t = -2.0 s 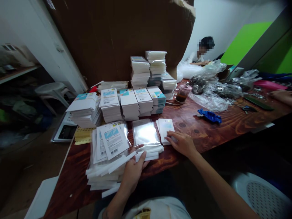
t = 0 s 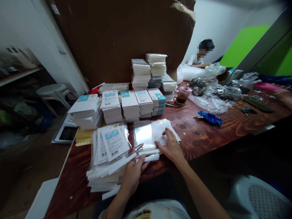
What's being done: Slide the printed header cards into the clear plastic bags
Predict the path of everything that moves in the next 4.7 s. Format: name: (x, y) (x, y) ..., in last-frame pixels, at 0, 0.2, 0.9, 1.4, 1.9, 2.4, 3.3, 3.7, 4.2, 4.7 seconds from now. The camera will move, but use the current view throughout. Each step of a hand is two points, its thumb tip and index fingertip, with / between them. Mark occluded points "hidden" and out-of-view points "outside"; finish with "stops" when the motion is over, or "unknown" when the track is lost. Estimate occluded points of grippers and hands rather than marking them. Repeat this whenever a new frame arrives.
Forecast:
printed header card: (160, 132) (155, 131) (158, 163) (169, 162) (161, 161) (162, 160) (146, 148) (145, 140) (148, 124) (111, 142)
clear plastic bag: (144, 136) (144, 136) (144, 135) (145, 136) (145, 135) (146, 136) (144, 138) (145, 142) (147, 127) (112, 144)
left hand: (145, 154)/(143, 145) (144, 153)/(142, 145) (146, 156)/(145, 147) (146, 154)/(144, 145) (147, 155)/(144, 146) (145, 153)/(143, 144) (150, 159)/(148, 149) (151, 158)/(150, 149) unknown
right hand: (157, 141)/(161, 136) (161, 139)/(163, 128) (170, 158)/(173, 165) (172, 160)/(167, 155) (172, 155)/(174, 153) (175, 155)/(178, 155) (152, 152)/(153, 149) (149, 154)/(156, 139) (148, 141)/(148, 149) (151, 142)/(150, 134)

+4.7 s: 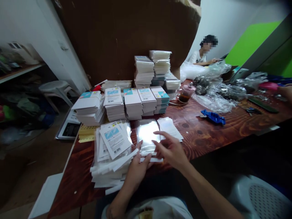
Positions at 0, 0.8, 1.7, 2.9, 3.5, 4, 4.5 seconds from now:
printed header card: (171, 128) (160, 161) (166, 135) (162, 160) (163, 153) (162, 156) (152, 145)
right hand: (155, 140)/(153, 132) (178, 170)/(170, 161) (179, 139)/(176, 141) (183, 167)/(177, 160) (175, 166)/(176, 158) (167, 169)/(171, 155) (154, 165)/(157, 149)

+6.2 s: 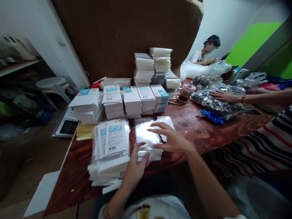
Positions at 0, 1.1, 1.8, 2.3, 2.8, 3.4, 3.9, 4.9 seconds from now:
printed header card: (166, 125) (158, 157) (158, 160) (150, 133) (123, 134) (113, 135) stops
clear plastic bag: (147, 134) (146, 133) (147, 133) (148, 135) (123, 138) (113, 138) stops
printed header card: hidden (169, 129) (169, 129) (169, 129) (169, 129) (166, 127) (174, 149) (149, 134)
right hand: (146, 147)/(141, 133) (181, 178)/(168, 167) (175, 189)/(157, 170) (154, 148)/(143, 137) (132, 151)/(121, 149) (164, 138)/(163, 129) (187, 154)/(182, 146) (146, 151)/(141, 140)

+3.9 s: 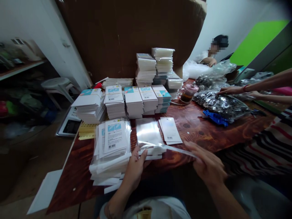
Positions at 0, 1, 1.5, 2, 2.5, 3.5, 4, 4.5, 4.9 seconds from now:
printed header card: (176, 150) (150, 134) (149, 133) (151, 131) (117, 138) stops
clear plastic bag: (149, 134) (149, 136) (149, 136) (150, 136) (117, 141) stops
printed header card: (171, 130) (171, 130) (171, 130) (171, 130) (171, 130) (174, 129) (157, 157) (151, 162) (160, 157)
left hand: (148, 148)/(146, 144) (150, 153)/(143, 141) (149, 151)/(138, 138) (150, 149)/(137, 140) (144, 145)/(138, 136) (148, 146)/(142, 140) (148, 151)/(141, 140) (150, 153)/(147, 145) (149, 152)/(145, 142)
right hand: (189, 155)/(184, 146) (147, 151)/(142, 140) (146, 147)/(144, 142) (158, 140)/(149, 133) (134, 145)/(128, 137) (177, 141)/(174, 135) (172, 176)/(165, 168) (168, 177)/(161, 168) (171, 179)/(166, 171)

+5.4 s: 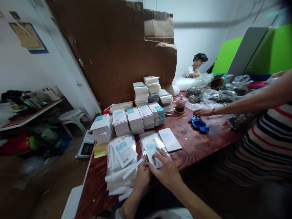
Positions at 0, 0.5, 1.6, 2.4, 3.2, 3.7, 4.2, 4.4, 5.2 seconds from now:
printed header card: (154, 153) (154, 156) (127, 145) (127, 145) (127, 145) (127, 145) hidden hidden hidden
clear plastic bag: (151, 148) (149, 153) (128, 148) (128, 148) (128, 148) (128, 148) hidden hidden hidden
printed header card: (170, 139) (170, 139) (170, 139) (167, 137) (151, 147) (152, 146) (125, 150) stops
clear plastic bag: hidden hidden (150, 151) (150, 147) (151, 150) (153, 150) (126, 153) stops
left hand: (156, 161)/(152, 150) (156, 167)/(154, 154) (151, 161)/(152, 157) (150, 158)/(150, 154) (154, 161)/(153, 153) (155, 161)/(155, 158) (152, 158)/(152, 154) (152, 159)/(151, 152) (150, 159)/(146, 150)
right hand: (152, 164)/(151, 157) (158, 172)/(151, 158) (147, 149)/(143, 142) (178, 148)/(169, 143) (160, 159)/(148, 147) (159, 145)/(154, 144) (146, 149)/(142, 145) (170, 151)/(166, 136) (167, 146)/(171, 143)

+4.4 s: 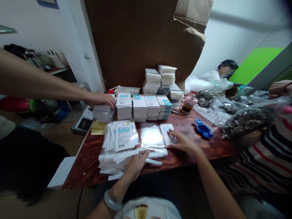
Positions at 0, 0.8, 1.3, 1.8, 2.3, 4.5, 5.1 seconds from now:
printed header card: (168, 133) (170, 133) (169, 131) (172, 128) (174, 131) (132, 131) (135, 131)
clear plastic bag: (152, 139) (152, 139) (152, 138) (152, 138) (152, 138) (133, 134) (137, 134)
left hand: (151, 150)/(150, 143) (149, 149)/(145, 140) (149, 149)/(148, 142) stops
right hand: (169, 146)/(168, 131) (167, 141)/(171, 139) (168, 138)/(169, 136) (178, 135)/(176, 134) (176, 137)/(176, 139) (141, 147)/(137, 139) (171, 140)/(175, 133)

